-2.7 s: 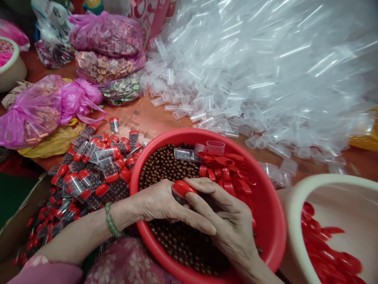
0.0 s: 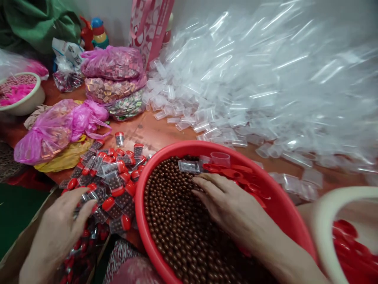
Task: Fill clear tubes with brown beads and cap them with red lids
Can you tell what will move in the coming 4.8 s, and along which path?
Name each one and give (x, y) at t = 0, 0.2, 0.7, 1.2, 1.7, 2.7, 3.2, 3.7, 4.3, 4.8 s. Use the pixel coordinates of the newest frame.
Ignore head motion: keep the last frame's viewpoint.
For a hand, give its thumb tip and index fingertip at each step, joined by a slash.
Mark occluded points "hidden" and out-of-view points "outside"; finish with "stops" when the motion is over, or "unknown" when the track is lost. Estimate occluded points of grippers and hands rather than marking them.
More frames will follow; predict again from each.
clear tube: (189, 166) (188, 165) (176, 177) (193, 218) (188, 206) (192, 208) (194, 211) (210, 215) (215, 232) (196, 230)
red lid: hidden hidden hidden hidden hidden (223, 191) (224, 217) (216, 219) (242, 228) (229, 227)
left hand: (95, 201)/(101, 196) (156, 195)/(161, 188) (166, 190)/(175, 188) (173, 222)/(174, 212) (179, 212)/(190, 192) (209, 217)/(197, 207) (213, 216)/(193, 205) (221, 213)/(204, 206) (223, 237)/(218, 224) (202, 233)/(207, 228)
right hand: (195, 188)/(187, 180) (192, 169)/(184, 164) (172, 182)/(172, 176) (174, 209)/(180, 211) (188, 193)/(183, 201) (225, 188)/(223, 182) (233, 213)/(220, 217) (214, 225)/(200, 204) (244, 237)/(242, 221) (231, 234)/(226, 217)

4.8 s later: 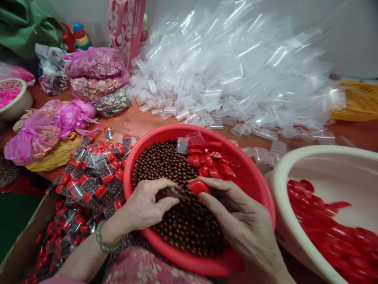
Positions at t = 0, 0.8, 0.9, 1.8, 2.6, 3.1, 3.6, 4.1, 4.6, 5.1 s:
clear tube: (171, 193) (164, 190) (166, 192) (170, 195) (167, 211) hidden hidden hidden hidden hidden
red lid: (198, 188) (173, 182) (175, 183) (173, 187) (166, 199) hidden hidden hidden hidden hidden
clear tube: (182, 145) (182, 145) (182, 145) (182, 145) (182, 145) (181, 146) (176, 161) (166, 164) (170, 164) (166, 181)
left hand: (179, 199)/(184, 194) (177, 196)/(179, 198) (178, 199)/(180, 201) (187, 201)/(183, 197) (159, 190)/(169, 200) unknown
right hand: (200, 193)/(197, 181) (182, 188)/(171, 179) (180, 190)/(171, 181) (165, 208)/(171, 179) (159, 217)/(159, 194) (184, 147)/(178, 146) (176, 160)/(173, 157) (165, 164)/(159, 156) (164, 175)/(153, 173) (167, 189)/(155, 171)

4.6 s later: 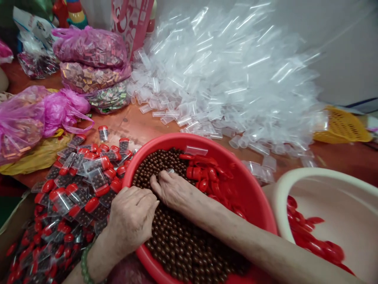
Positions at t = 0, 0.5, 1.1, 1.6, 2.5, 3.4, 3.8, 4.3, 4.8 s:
clear tube: (169, 174) (171, 198) (172, 200) (174, 201) (181, 199) (169, 200) (176, 203) (173, 206) (173, 208)
red lid: hidden hidden hidden (189, 184) (197, 196) (189, 199) (187, 188) (185, 193) (183, 188)
left hand: (153, 201)/(158, 202) (160, 211)/(161, 175) (176, 210)/(180, 187) (182, 215)/(186, 188) (202, 206)/(190, 194) (194, 206)/(181, 197) (192, 209)/(187, 210) (193, 218)/(186, 210) (184, 238)/(192, 202)
right hand: (163, 186)/(151, 183) (171, 208)/(158, 186) (192, 190)/(183, 170) (189, 160)/(183, 163) (201, 180)/(202, 172) (189, 204)/(174, 186) (190, 195)/(184, 188) (191, 197)/(181, 192) (187, 191)/(178, 183)

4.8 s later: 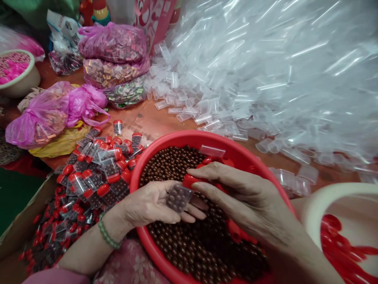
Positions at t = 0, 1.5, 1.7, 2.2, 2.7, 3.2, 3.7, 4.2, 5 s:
clear tube: (179, 198) (177, 196) (172, 193) (163, 204) (95, 149) hidden hidden hidden hidden
red lid: (191, 181) (180, 186) (175, 184) (162, 194) (107, 147) hidden hidden hidden hidden
clear tube: (212, 151) (212, 151) (212, 151) (212, 151) (206, 147) (185, 155) (168, 178) (174, 187) (176, 187)
left hand: (186, 226)/(199, 197) (192, 198)/(196, 208) (191, 195)/(199, 196) (163, 183)/(178, 179) (105, 153)/(107, 145) (152, 173)/(161, 163) (151, 184)/(164, 163) (181, 195)/(188, 179) (184, 192)/(185, 189)
right hand: (195, 185)/(187, 176) (174, 203)/(176, 175) (173, 202)/(172, 174) (167, 211)/(159, 188) (211, 152)/(204, 150) (190, 160)/(184, 163) (165, 185)/(161, 182) (194, 185)/(183, 173) (209, 179)/(200, 181)

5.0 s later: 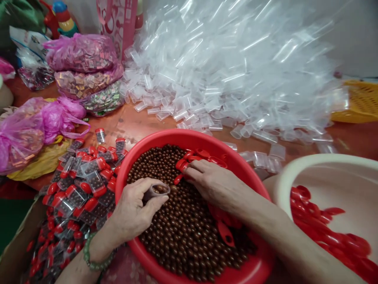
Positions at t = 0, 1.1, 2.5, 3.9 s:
red lid: (183, 169) (171, 201) (192, 180) hidden
left hand: (165, 195)/(167, 192) (172, 205)/(164, 198) (174, 203)/(183, 194) (171, 198)/(176, 193)
right hand: (190, 175)/(183, 179) (182, 204)/(163, 198) (194, 185)/(193, 173) unknown

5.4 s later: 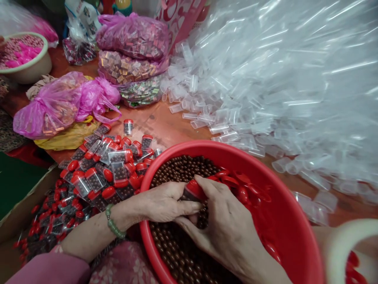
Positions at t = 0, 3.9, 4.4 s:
bunch of clear tubes: hidden (235, 123) (293, 94)
right hand: (176, 209)/(192, 175) (224, 131)/(253, 103) (282, 106)/(319, 65)

